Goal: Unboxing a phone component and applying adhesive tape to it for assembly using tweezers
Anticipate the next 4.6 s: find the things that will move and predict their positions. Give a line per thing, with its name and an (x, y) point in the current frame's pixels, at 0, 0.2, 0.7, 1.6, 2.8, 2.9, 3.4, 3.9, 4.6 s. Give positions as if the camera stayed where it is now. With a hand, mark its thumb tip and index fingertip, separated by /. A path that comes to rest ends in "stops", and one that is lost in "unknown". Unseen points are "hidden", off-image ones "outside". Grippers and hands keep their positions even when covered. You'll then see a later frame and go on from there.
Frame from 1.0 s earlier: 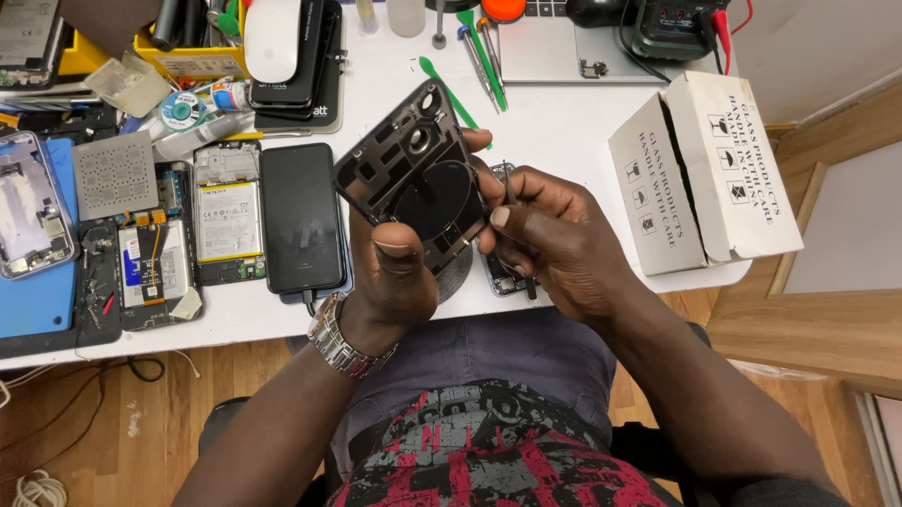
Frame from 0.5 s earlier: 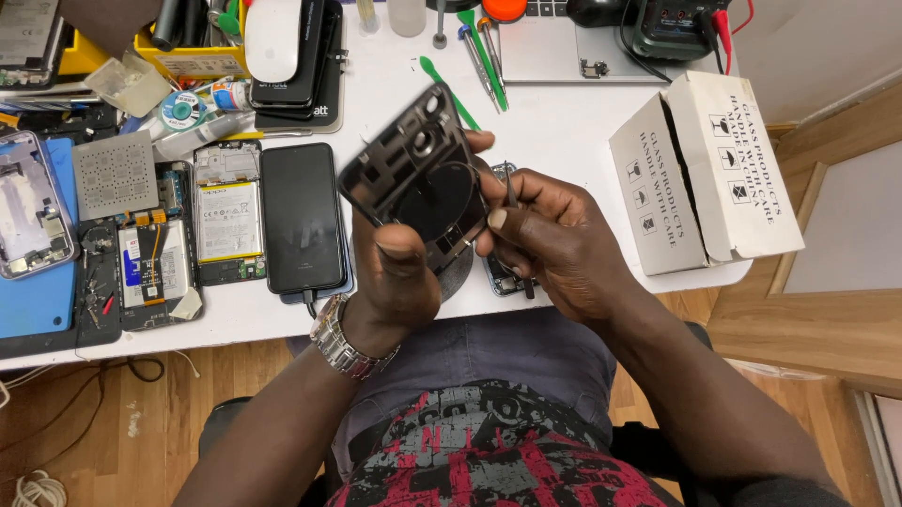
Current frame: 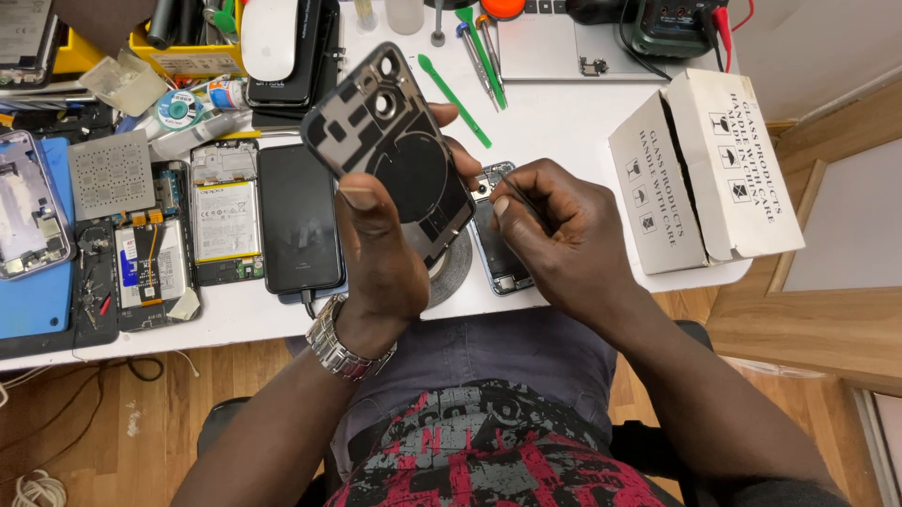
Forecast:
phone back glass panel with charging coil: (399, 159) (414, 167) (403, 155) (419, 161) (429, 168) (427, 167) (423, 166) (431, 169) (352, 177)
metal tweezers: (530, 208) (524, 219) (542, 213) (499, 224) (498, 248) (498, 247) (492, 241) (498, 244) (527, 250)
left hand: (355, 194)/(453, 125) (385, 215)/(462, 142) (341, 157)/(460, 120) (354, 91)/(464, 114) (371, 95)/(482, 143) (368, 96)/(479, 141) (359, 95)/(469, 134) (366, 102)/(481, 137) (399, 160)/(376, 116)
right hand: (502, 202)/(497, 210) (495, 207)/(489, 206) (517, 201)/(519, 222) (495, 226)/(501, 203) (481, 249)/(515, 244) (483, 249)/(514, 247) (470, 249)/(507, 241) (483, 245)/(517, 248) (473, 230)/(478, 221)

